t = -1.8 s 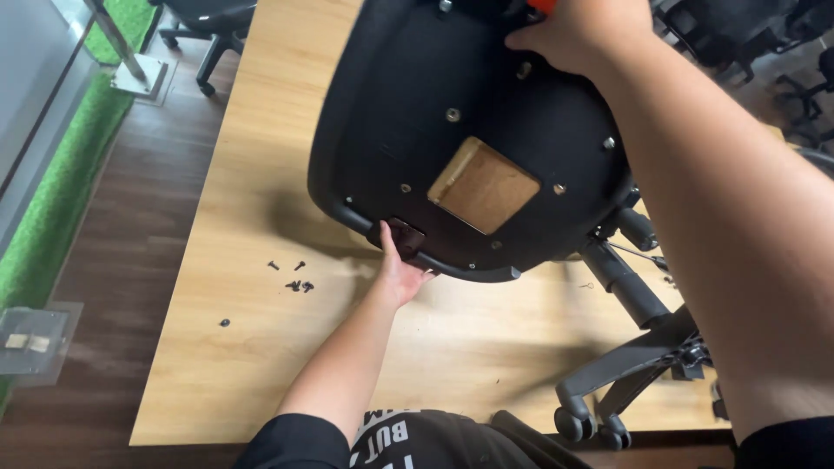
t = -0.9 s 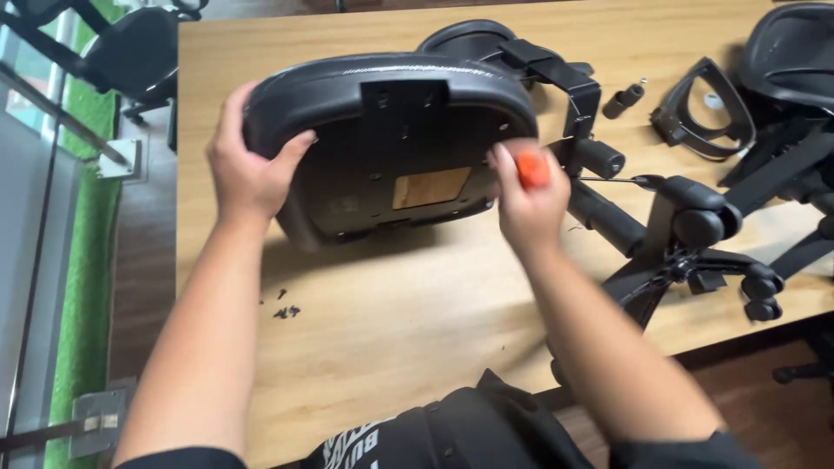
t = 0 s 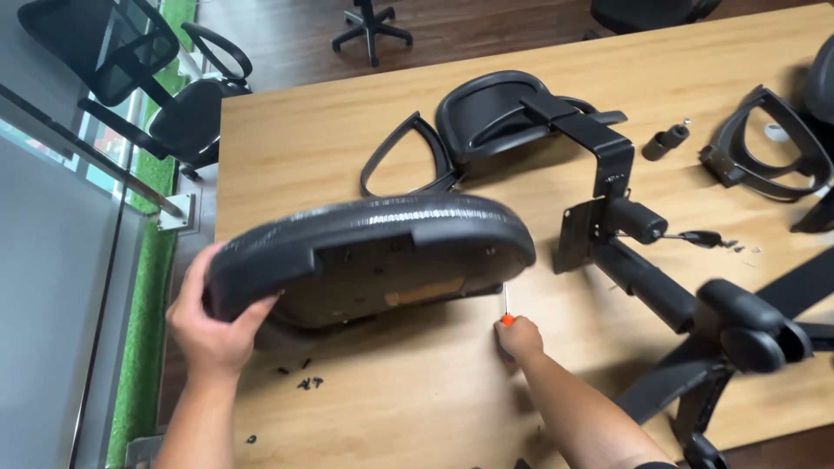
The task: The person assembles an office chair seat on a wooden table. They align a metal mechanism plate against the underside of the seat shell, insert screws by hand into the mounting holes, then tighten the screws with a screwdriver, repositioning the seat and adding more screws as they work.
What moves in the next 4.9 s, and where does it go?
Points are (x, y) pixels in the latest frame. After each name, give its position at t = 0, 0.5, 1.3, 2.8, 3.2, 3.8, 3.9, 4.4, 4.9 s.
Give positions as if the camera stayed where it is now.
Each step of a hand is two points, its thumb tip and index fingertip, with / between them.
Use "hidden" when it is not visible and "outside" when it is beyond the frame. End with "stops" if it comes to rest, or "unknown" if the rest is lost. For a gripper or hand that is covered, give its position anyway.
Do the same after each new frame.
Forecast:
black chair seat: (371, 267) (370, 239) (383, 253) (367, 236) (391, 221) (390, 255) (389, 254) (381, 252) (381, 255)
orange and blue screwdriver: (507, 322) (488, 324) stops
black loop armrest with metal plate: (410, 163) (410, 163) (408, 166) (401, 73) (371, 103) (367, 186) (367, 188) (368, 171) (391, 170)
left hand: (279, 286)/(227, 241) (281, 273)/(223, 221) (281, 272)/(229, 228) (284, 255)/(228, 217) (310, 218)/(255, 164) (388, 264)/(323, 188) (379, 249)/(314, 191) (374, 239)/(305, 178) (376, 242)/(310, 178)
right hand: (496, 321)/(510, 332) (486, 261)/(504, 260) (419, 219)/(412, 196) (417, 18)/(406, 7) (505, 16)/(519, 40) (461, 135)/(480, 104) (456, 134)/(474, 102) (454, 102)/(443, 115) (477, 100)/(470, 125)

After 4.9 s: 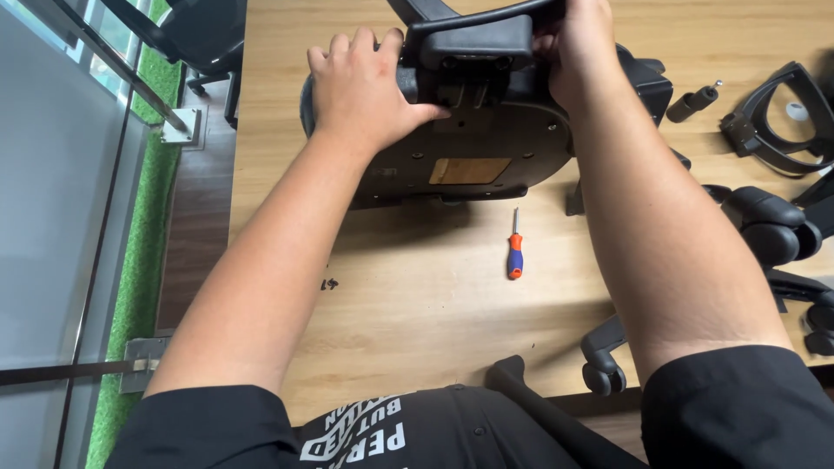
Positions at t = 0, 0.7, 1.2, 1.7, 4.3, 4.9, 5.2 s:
black chair seat: (446, 134) (445, 132) (441, 127) (444, 123) (439, 121) stops
black loop armrest with metal plate: (476, 36) (469, 38) (466, 40) (461, 37) (450, 59) (457, 47) (469, 48)
left hand: (443, 119)/(387, 43) (444, 129)/(386, 51) stops
right hand: outside/(551, 9) outside/(556, 10) outside/(545, 10) (531, 9)/(527, 28) (476, 96)/(494, 44) (477, 93)/(502, 22) (477, 96)/(503, 19)

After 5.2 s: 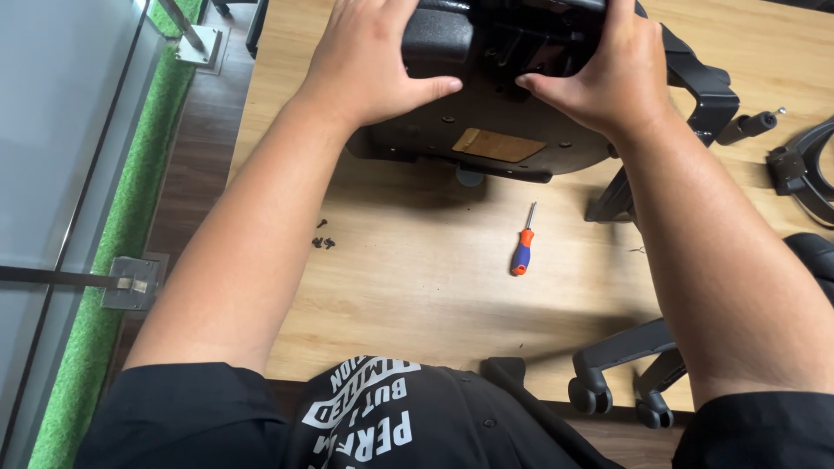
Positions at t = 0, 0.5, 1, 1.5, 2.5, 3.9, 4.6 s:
black chair seat: (482, 98) (466, 79) (459, 76) (455, 74) (474, 89) (479, 81) (483, 85)
black loop armrest with metal plate: (537, 20) (545, 3) outside outside outside stops
small black screw: (321, 224) (321, 224) hidden hidden (512, 59) hidden hidden
left hand: (448, 82)/outside (306, 192)/(299, 190) (317, 219)/(317, 206) (307, 227)/(313, 218) (493, 70)/(501, 32) (484, 61)/(488, 43) (478, 61)/(501, 41)
right hand: (532, 77)/outside (530, 72)/outside (524, 74)/outside (524, 71)/outside (518, 74)/outside stops

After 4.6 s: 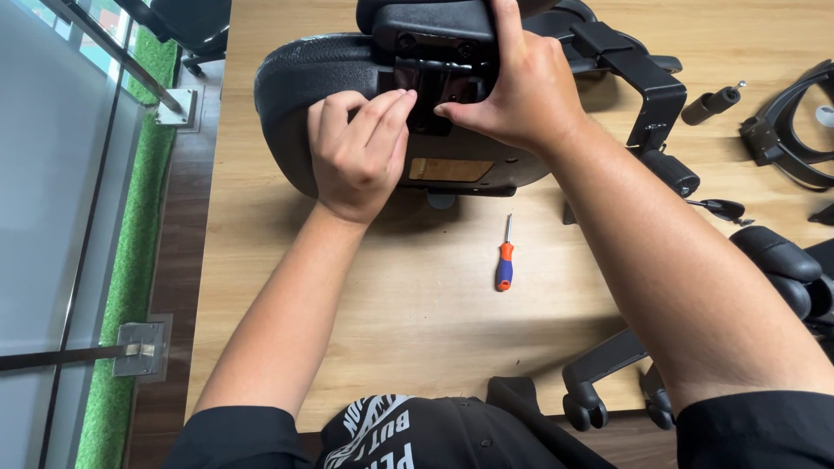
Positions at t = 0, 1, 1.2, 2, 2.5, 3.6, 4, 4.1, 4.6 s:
left hand: (399, 107)/(412, 89) (404, 103)/(398, 96) (404, 101)/(399, 97) (407, 102)/(397, 99) (409, 101)/(393, 100) (402, 103)/(409, 91) stops

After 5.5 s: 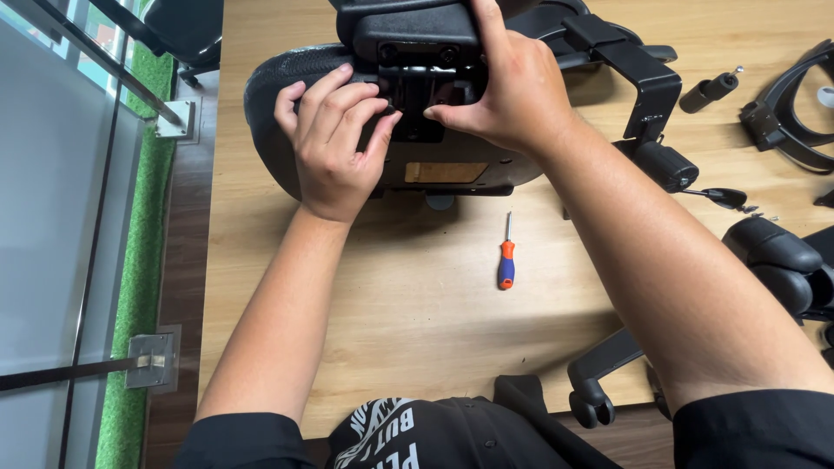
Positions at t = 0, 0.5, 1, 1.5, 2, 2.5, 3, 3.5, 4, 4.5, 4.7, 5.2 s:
left hand: (394, 109)/(384, 109) (394, 107)/(386, 103) (397, 109)/(398, 104) (392, 107)/(395, 93) (392, 104)/(398, 103) (396, 106)/(387, 101) (402, 113)/(386, 114) (400, 100)/(383, 106) (409, 108)/(379, 105) (399, 104)/(384, 106) (396, 107)/(388, 104) (393, 106)/(393, 100)

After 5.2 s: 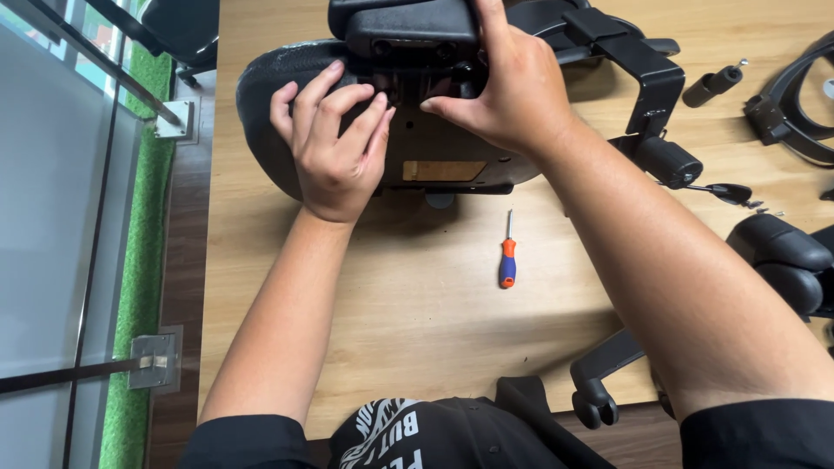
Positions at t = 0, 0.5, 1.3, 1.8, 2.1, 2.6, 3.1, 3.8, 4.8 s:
right hand: (429, 104)/outside (435, 105)/(468, 36) (435, 102)/outside (434, 103)/outside (434, 102)/outside stops

